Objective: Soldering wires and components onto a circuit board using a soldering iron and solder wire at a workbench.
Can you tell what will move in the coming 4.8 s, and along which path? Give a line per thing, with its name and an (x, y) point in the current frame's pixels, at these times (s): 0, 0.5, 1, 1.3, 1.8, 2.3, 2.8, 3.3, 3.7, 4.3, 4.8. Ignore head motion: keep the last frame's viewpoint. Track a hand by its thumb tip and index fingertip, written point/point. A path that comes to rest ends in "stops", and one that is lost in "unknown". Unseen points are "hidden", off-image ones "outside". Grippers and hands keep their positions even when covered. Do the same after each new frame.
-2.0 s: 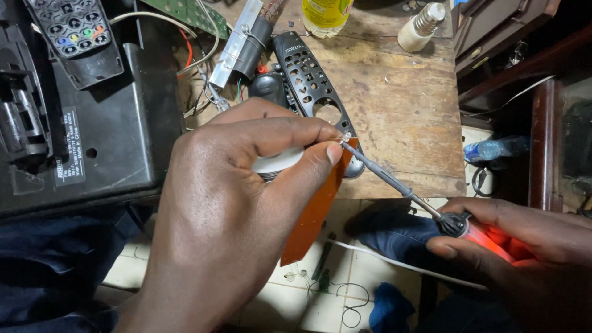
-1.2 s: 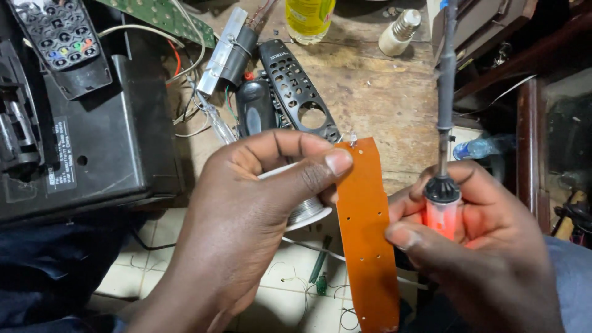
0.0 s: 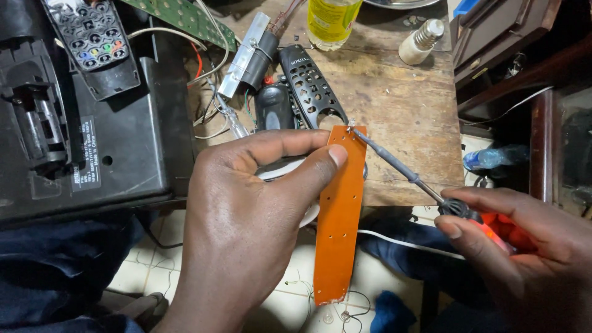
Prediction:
orange circuit board: (339, 216) (339, 218) (341, 223) (341, 228) (339, 228) (334, 224) (334, 210) (343, 146) (344, 143) stops
soldering iron with red handle: (455, 210) (456, 211) (461, 215) (459, 216) (457, 217) (455, 217) (457, 217) (456, 218) stops
white spool of solder wire: (289, 180) (290, 178) (292, 183) (292, 185) (292, 185) (293, 184) (291, 178) (296, 185) (299, 185) (307, 191) (310, 193)
left hand: (340, 145)/(346, 135) (342, 150)/(346, 140) (351, 157)/(360, 145) (350, 160)/(359, 147) (350, 157)/(359, 144) (350, 160)/(355, 143) (338, 152)/(343, 141) (340, 157)/(340, 142) (344, 155)/(344, 138) (340, 160)/(346, 147) (337, 159)/(344, 146)
right hand: (448, 220)/(451, 186) (445, 226)/(449, 190) (452, 230)/(452, 194) (451, 232)/(454, 196) (446, 234)/(450, 192) (448, 232)/(447, 198) (453, 236)/(438, 203) (450, 240)/(454, 192) (455, 239)/(454, 192) (460, 204)/(458, 166) (437, 208)/(436, 163)

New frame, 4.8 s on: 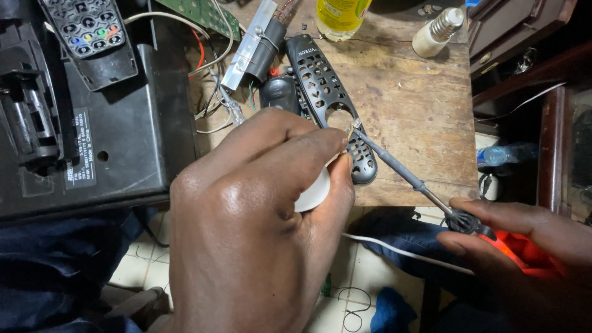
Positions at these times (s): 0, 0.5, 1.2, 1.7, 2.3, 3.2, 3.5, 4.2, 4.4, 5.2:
orange circuit board: (349, 137) (349, 135) (351, 136) (334, 220) (347, 214) (334, 216) (339, 216) (340, 207) (359, 194) (393, 185)
soldering iron with red handle: (462, 222) (464, 221) (465, 224) (465, 221) (463, 227) (460, 225) (462, 224) (458, 223) (457, 219) (506, 206)
white spool of solder wire: (314, 192) (316, 194) (318, 196) (278, 173) (289, 188) (281, 177) (283, 185) (279, 176) (291, 190) (292, 198)
left hand: (343, 157)/(351, 143) (339, 154)/(347, 141) (337, 154)/(341, 137) (342, 147)/(346, 132) (344, 149)/(349, 142) (340, 151)/(343, 149) (340, 151)/(342, 146) (337, 149)/(344, 143) (329, 139)/(330, 135) (331, 133)/(333, 122)
right hand: (443, 207)/(442, 160) (453, 213)/(451, 169) (436, 215)/(434, 164) (463, 242)/(460, 198) (459, 236)/(441, 213) (456, 240)/(447, 203) (455, 239)/(449, 201) (448, 239)/(443, 210) (451, 239)/(449, 206) (453, 243)/(475, 207)

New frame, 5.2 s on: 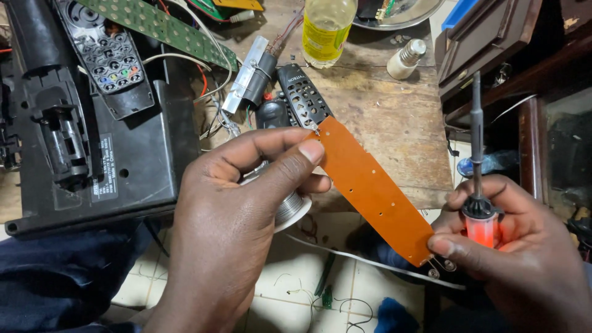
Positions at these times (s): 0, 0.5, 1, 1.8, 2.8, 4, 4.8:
orange circuit board: (376, 191) (369, 179) (364, 180) (360, 198) (341, 171) (347, 183) (347, 170)
soldering iron with red handle: (478, 207) (494, 210) (481, 216) (451, 211) (439, 241) (438, 243) (438, 253)
white spool of solder wire: (286, 203) (293, 212) (309, 222) (300, 203) (283, 197) stops
left hand: (316, 148)/(318, 139) (319, 158)/(315, 136) (334, 159)/(334, 153) (342, 187)/(351, 172) (345, 189)/(336, 146) (359, 202)/(346, 156) (349, 191)/(343, 141)
right hand: (436, 243)/(453, 209) (441, 245)/(466, 203) (427, 245)/(455, 214) (406, 245)/(434, 205) (444, 256)/(427, 221) (425, 267)/(430, 218) (422, 276)/(427, 223)

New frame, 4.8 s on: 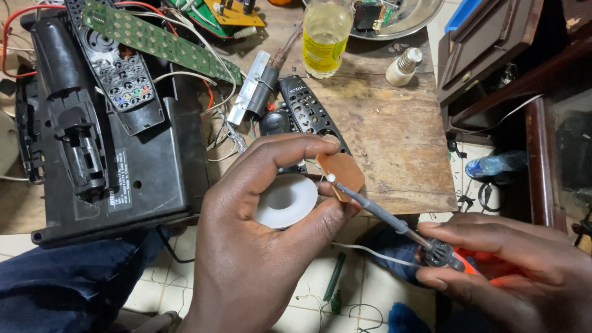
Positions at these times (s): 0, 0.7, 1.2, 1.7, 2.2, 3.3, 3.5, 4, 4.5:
orange circuit board: (342, 174) (333, 162) (325, 156) (320, 156) (321, 157) (338, 165) (349, 164) (368, 211) (383, 247)
soldering iron with red handle: (438, 253) (430, 256) (427, 263) (434, 272) (436, 270) (462, 273) (461, 272) (467, 269) (458, 226)
white spool of solder wire: (285, 202) (280, 199) (278, 197) (282, 204) (283, 206) (288, 205) (279, 192) (297, 216) (324, 264)
left hand: (345, 193)/(337, 147) (341, 184)/(320, 142) (325, 181)/(306, 146) (322, 172)/(310, 145) (320, 170)/(309, 151) (343, 181)/(331, 138) (357, 191)/(342, 130) (361, 221)/(370, 162) (369, 227)/(399, 191)
right hand: (424, 276)/(427, 224) (418, 281)/(416, 226) (422, 287)/(407, 235) (434, 297)/(412, 247) (436, 295)/(415, 247) (473, 290)/(441, 249) (466, 296)/(440, 249) (474, 292)/(447, 243) (409, 261)/(432, 223)

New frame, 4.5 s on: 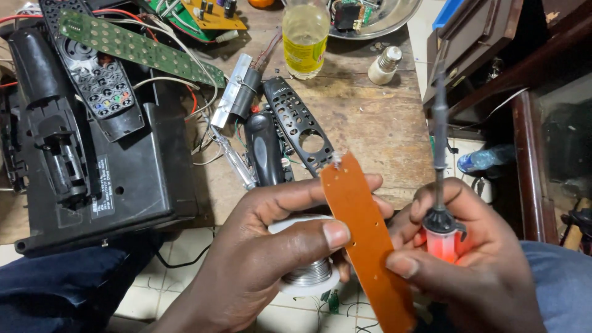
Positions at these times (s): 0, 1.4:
orange circuit board: (366, 245) (328, 191)
soldering iron with red handle: (440, 222) (409, 192)
white spool of solder wire: (306, 264) (278, 232)
left hand: (346, 226)/(380, 190) (301, 174)/(304, 170)
right hand: (394, 258)/(416, 220) (392, 208)/(383, 185)

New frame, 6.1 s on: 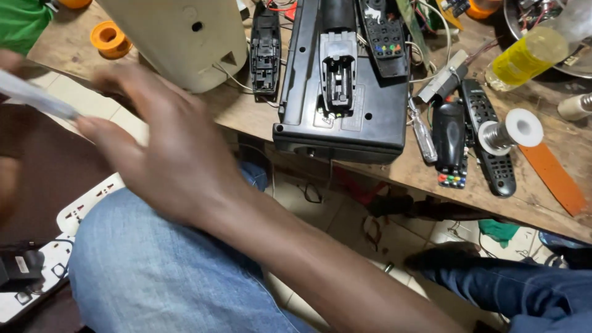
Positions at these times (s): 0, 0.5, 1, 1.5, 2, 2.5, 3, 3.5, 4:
orange circuit board: (552, 176) (552, 176) (552, 176) (552, 176) (552, 176) (552, 176) (536, 164) (559, 163) (576, 143)
soldering iron with red handle: hidden hidden (37, 88) (44, 89) (61, 88) hidden hidden hidden hidden
right hand: (89, 125)/(97, 89) (295, 237)/(290, 225) (313, 264)/(309, 262) (314, 264)/(310, 264) (332, 264)/(327, 267) (587, 167)/(585, 169) (550, 191)/(568, 174) (560, 185)/(582, 168) outside/(590, 166)

